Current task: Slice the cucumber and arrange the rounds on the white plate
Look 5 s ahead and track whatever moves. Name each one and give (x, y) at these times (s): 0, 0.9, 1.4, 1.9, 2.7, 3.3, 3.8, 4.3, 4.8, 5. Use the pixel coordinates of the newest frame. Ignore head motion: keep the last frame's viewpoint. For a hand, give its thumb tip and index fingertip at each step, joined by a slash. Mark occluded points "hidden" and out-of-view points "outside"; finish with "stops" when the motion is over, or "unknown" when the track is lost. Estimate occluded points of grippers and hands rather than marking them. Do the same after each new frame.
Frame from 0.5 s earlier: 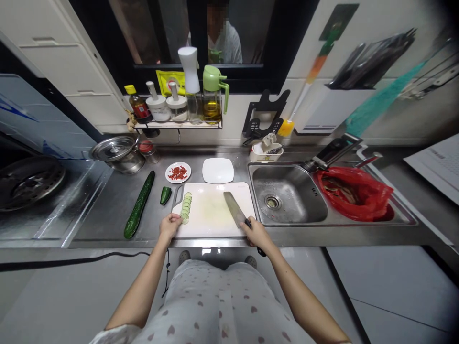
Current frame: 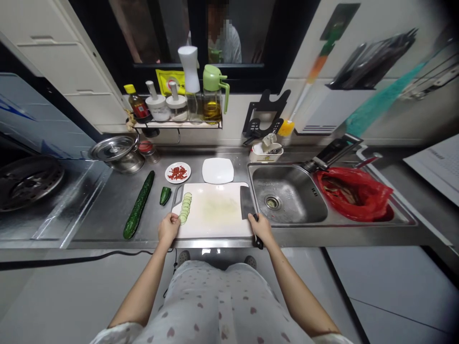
kitchen knife with black handle: (249, 210) (248, 201) stops
white square plate: (218, 170) (218, 170) (218, 170) (218, 173) (218, 180) (216, 203) stops
left hand: (178, 220)/(177, 218) (185, 213)/(183, 211) (202, 204)/(202, 202) (205, 193)/(202, 191) (203, 187)/(203, 188) (202, 215)/(198, 213) (203, 218)/(198, 215) (202, 219)/(198, 215) (186, 223)/(183, 220) (181, 222)/(175, 218)
right hand: (250, 214)/(252, 220) (248, 202)/(253, 200) (231, 178)/(234, 177) unknown

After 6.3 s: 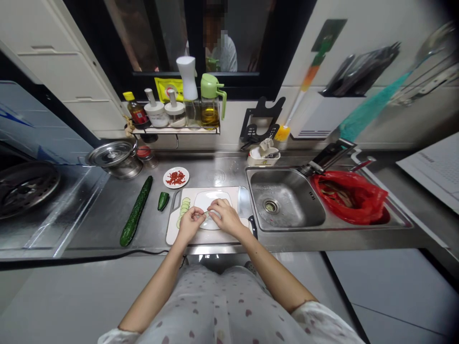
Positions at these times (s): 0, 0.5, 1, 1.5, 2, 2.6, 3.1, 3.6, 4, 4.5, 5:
thin cucumber slice: (207, 213) (211, 210) (213, 210) (213, 211) (213, 210) (212, 209) (212, 203) (211, 199) stops
left hand: (206, 215)/(202, 213) (209, 208)/(207, 216) (212, 206)/(211, 208) (212, 208)/(209, 204) (210, 209)/(211, 203) (211, 208)/(210, 206) (211, 202)/(210, 200) (210, 197)/(210, 195) stops
right hand: (210, 213)/(207, 210) (214, 207)/(211, 208) (217, 208)/(214, 210) (216, 210)/(215, 211) (217, 210)/(216, 211) (216, 216)/(216, 214) (217, 209)/(215, 207) (217, 205)/(214, 202) stops

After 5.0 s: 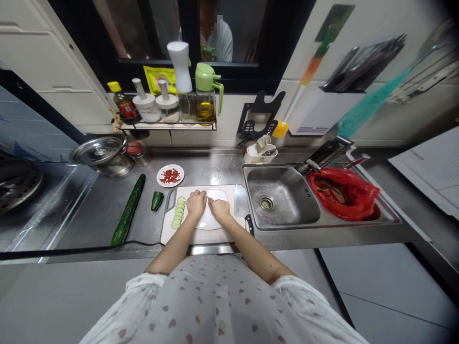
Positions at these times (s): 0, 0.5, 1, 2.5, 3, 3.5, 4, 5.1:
thin cucumber slice: hidden hidden hidden (176, 222) (201, 214) (204, 209) (208, 212) (209, 201)
left hand: (206, 196)/(206, 193) (203, 197)/(203, 193) (190, 211)/(190, 208) (183, 219)/(179, 220) (202, 215)/(197, 214) (200, 205)/(203, 211) (205, 209)/(201, 202) (207, 204)/(203, 200)
right hand: (210, 202)/(211, 201) (210, 202)/(212, 201) (213, 208)/(214, 206) (210, 215)/(208, 211) (206, 211)/(204, 210) (210, 208)/(209, 210) (210, 210)/(212, 212) (215, 200)/(213, 201)

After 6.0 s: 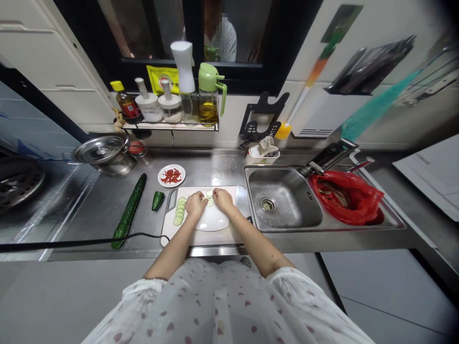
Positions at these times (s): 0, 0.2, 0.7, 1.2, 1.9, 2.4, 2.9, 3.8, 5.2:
left hand: (205, 199)/(204, 198) (205, 199)/(203, 197) (205, 198)/(203, 198) (208, 197)/(204, 198) (208, 197)/(204, 198) (208, 197)/(204, 198) (208, 197)/(204, 198) (206, 196)/(204, 197) (177, 222)/(172, 220)
right hand: (215, 194)/(213, 194) (215, 194)/(213, 194) (215, 195)/(214, 193) (217, 196)/(218, 195) (217, 196)/(218, 195) (215, 198)/(217, 197) (213, 201)/(216, 199) (214, 205)/(215, 206) (225, 217)/(224, 221)

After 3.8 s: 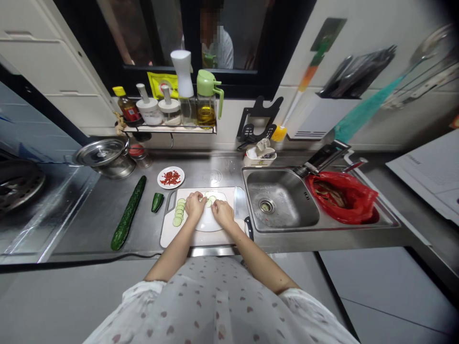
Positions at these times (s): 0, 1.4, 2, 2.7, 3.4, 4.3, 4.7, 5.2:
thin cucumber slice: hidden (175, 222) (174, 223) (207, 214) (212, 211) (218, 215) stops
left hand: (205, 197)/(203, 198) (177, 223)/(171, 221) (177, 222)/(175, 223) (207, 213)/(202, 212) (206, 207)/(205, 209) (220, 216)/(215, 209) stops
right hand: (213, 205)/(214, 207) (224, 217)/(223, 221) (225, 217)/(224, 220) (207, 215)/(207, 215) (214, 208)/(215, 209) (223, 218)/(220, 219) (223, 216)/(223, 218) (222, 220)/(222, 220)

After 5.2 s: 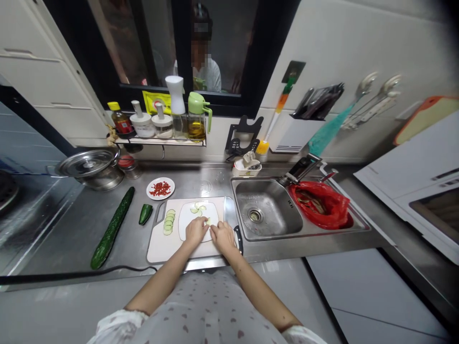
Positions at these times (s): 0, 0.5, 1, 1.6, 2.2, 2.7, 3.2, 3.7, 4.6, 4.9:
left hand: (207, 225)/(207, 221) (208, 221)/(208, 218) (209, 218)/(208, 216) (208, 218)/(208, 215) (208, 217)/(208, 215) (208, 217)/(208, 215) (208, 217)/(208, 215) (208, 216)/(208, 213) (166, 228)/(164, 227) (168, 230)/(162, 231)
right hand: (212, 230)/(212, 230) (211, 227)/(212, 226) (211, 226)/(212, 222) (212, 227)/(213, 222) (212, 227)/(213, 221) (213, 227)/(214, 221) (213, 227)/(214, 222) (213, 227)/(214, 221) (214, 231)/(214, 228) (214, 231)/(214, 227)

